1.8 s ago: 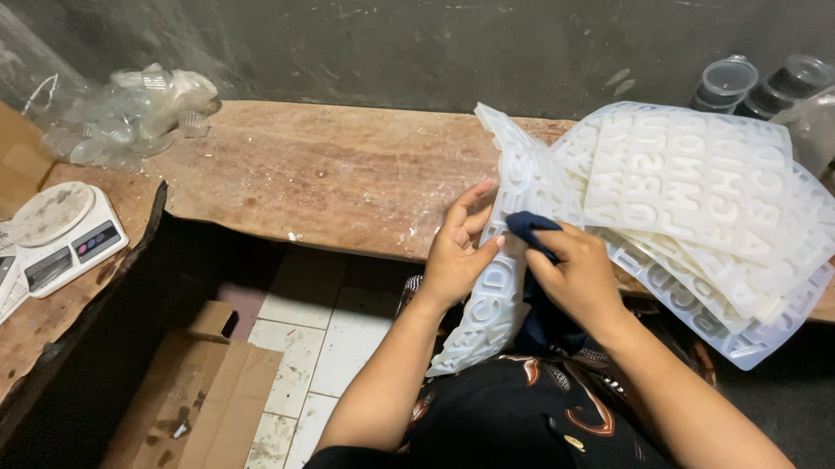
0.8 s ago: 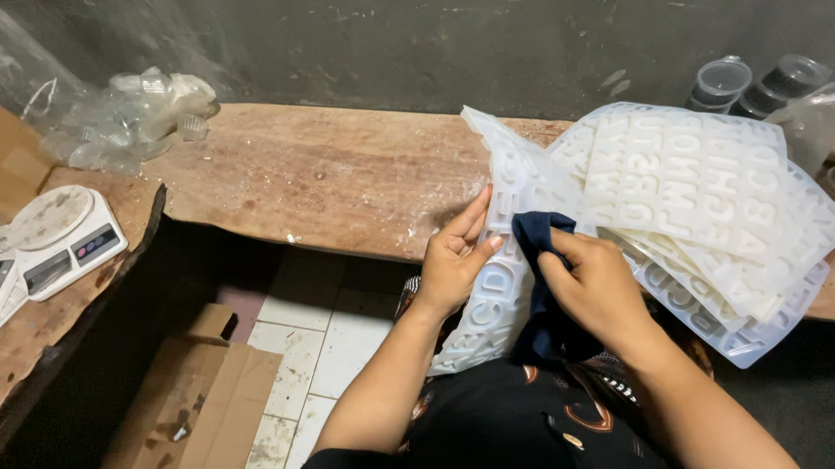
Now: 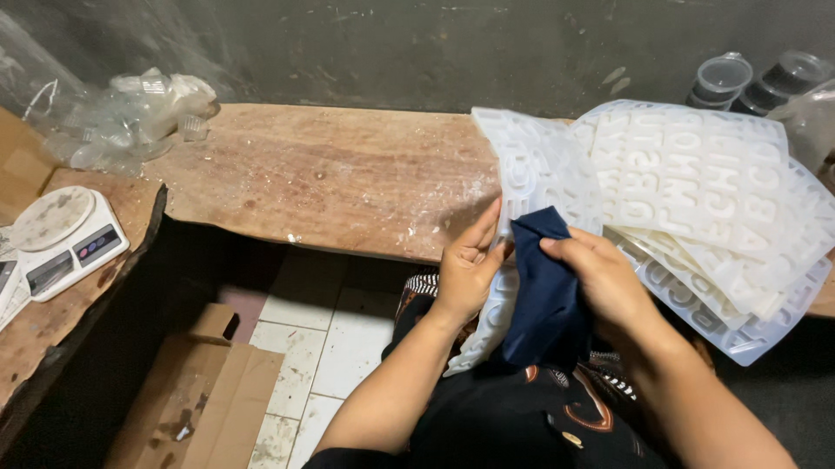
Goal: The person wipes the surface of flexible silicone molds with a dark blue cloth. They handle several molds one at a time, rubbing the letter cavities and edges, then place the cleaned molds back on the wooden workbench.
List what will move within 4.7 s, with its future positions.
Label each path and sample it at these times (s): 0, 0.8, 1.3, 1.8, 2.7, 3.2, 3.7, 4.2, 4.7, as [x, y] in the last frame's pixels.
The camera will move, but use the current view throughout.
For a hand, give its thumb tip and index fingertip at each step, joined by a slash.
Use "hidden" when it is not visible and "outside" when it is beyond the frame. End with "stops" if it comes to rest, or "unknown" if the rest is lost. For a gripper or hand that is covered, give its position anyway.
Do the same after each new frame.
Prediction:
translucent white silicone alphabet mold: [528, 208] [519, 234] [536, 208] [519, 228] [508, 227] [514, 232] [527, 206] [512, 228] [511, 239]
dark blue cloth: [545, 287] [551, 293] [526, 289] [547, 299] [531, 288] [542, 306] [524, 294] [550, 293] [550, 294]
right hand: [546, 246]/[531, 242] [563, 256]/[542, 247] [532, 256]/[545, 245] [564, 255]/[539, 242] [535, 239]/[520, 239] [548, 256]/[535, 257] [525, 250]/[511, 258] [553, 225]/[544, 229] [560, 252]/[543, 251]

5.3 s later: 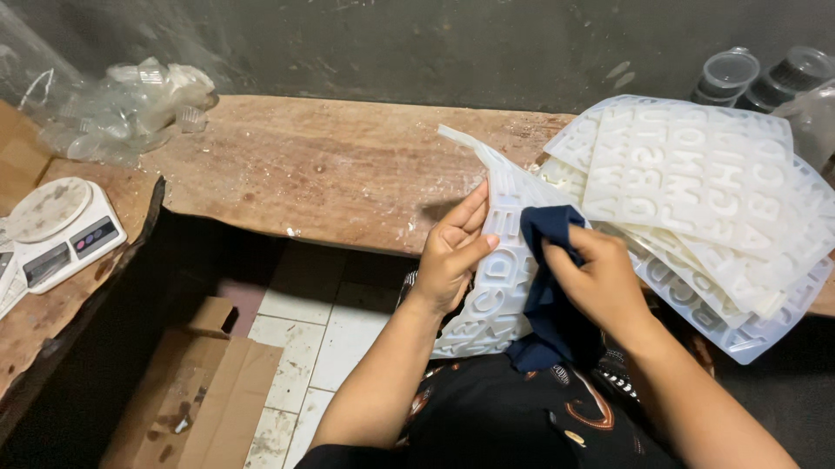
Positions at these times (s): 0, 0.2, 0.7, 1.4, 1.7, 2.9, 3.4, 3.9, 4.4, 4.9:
translucent white silicone alphabet mold: [509, 245] [502, 237] [500, 237] [523, 222] [530, 228] [507, 238] [512, 235] [502, 224] [506, 225] [538, 225]
dark blue cloth: [551, 293] [539, 291] [534, 286] [542, 295] [515, 284] [530, 297] [530, 297] [531, 291] [516, 287] [507, 284]
left hand: [500, 238]/[487, 184] [510, 253]/[494, 187] [513, 256]/[495, 188] [500, 258]/[484, 198] [496, 262]/[474, 196] [502, 254]/[490, 191] [505, 251]/[489, 187] [497, 247]/[483, 192] [507, 246]/[487, 187] [508, 254]/[483, 192]
right hand: [550, 249]/[539, 240] [520, 256]/[534, 249] [507, 247]/[513, 242] [514, 272]/[513, 257] [503, 276]/[488, 264] [544, 245]/[538, 229] [537, 258]/[525, 238] [540, 240]/[530, 229] [529, 249]/[515, 249] [512, 255]/[494, 256]

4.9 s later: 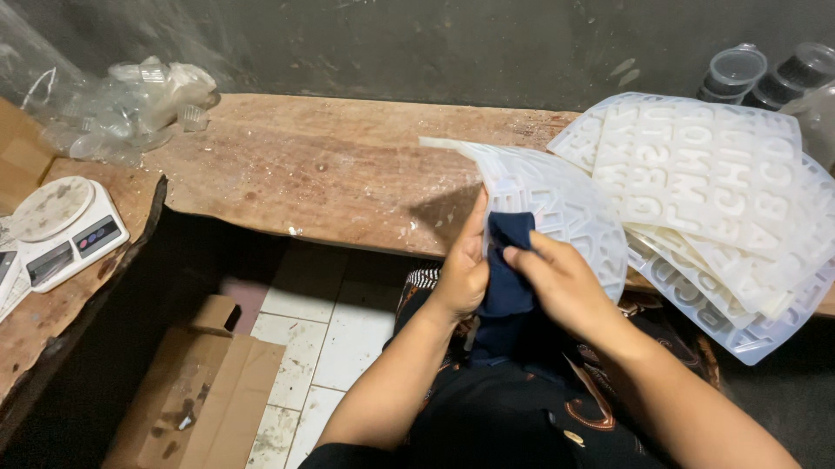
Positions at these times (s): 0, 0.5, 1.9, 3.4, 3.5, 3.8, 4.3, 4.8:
translucent white silicone alphabet mold: [540, 224] [523, 214] [513, 229] [509, 230] [508, 229] [510, 225] [523, 213] [518, 213]
dark blue cloth: [509, 284] [520, 300] [539, 294] [538, 285] [538, 291] [537, 286] [525, 291] [515, 295]
left hand: [510, 253]/[485, 190] [505, 250]/[487, 189] [507, 255]/[492, 191] [511, 258]/[501, 192] [509, 257]/[501, 192] [517, 258]/[504, 191] [512, 258]/[498, 193] [503, 247]/[489, 188]
right hand: [514, 255]/[496, 255] [533, 265]/[523, 273] [554, 253]/[530, 250] [544, 254]/[539, 267] [543, 239]/[536, 247] [556, 218]/[552, 224] [526, 253]/[523, 271] [526, 247]/[516, 249]

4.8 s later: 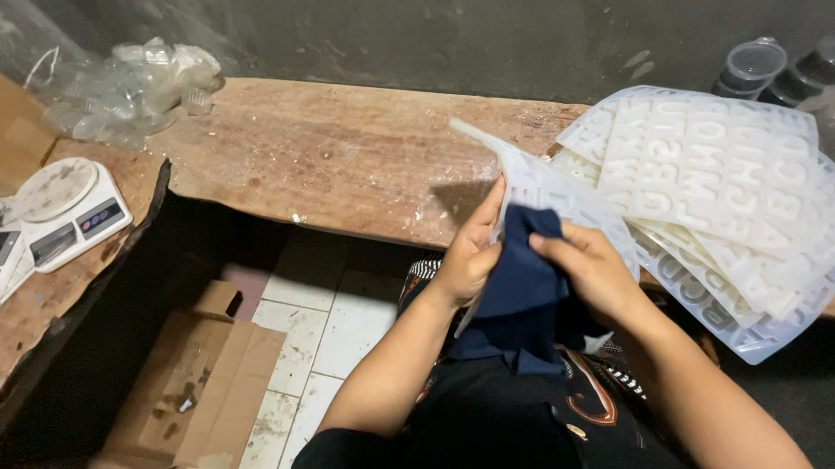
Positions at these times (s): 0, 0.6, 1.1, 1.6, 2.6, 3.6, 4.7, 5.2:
translucent white silicone alphabet mold: [528, 206] [536, 227] [544, 233] [537, 236] [514, 245] [527, 224] [528, 214] [514, 226]
dark blue cloth: [522, 289] [548, 297] [519, 311] [545, 312] [543, 306] [532, 303] stops
left hand: [512, 240]/[499, 180] [483, 214]/[497, 177] [505, 275]/[503, 180] [510, 272]/[509, 177] [514, 273]/[498, 179] [507, 258]/[492, 161] [467, 231]/[504, 162] [484, 239]/[508, 172]
right hand: [535, 241]/[525, 242] [568, 277]/[559, 282] [520, 283]/[516, 276] [563, 290]/[559, 276] [539, 258]/[535, 240] [529, 274]/[521, 248] [517, 254]/[519, 248] [523, 251]/[527, 233]

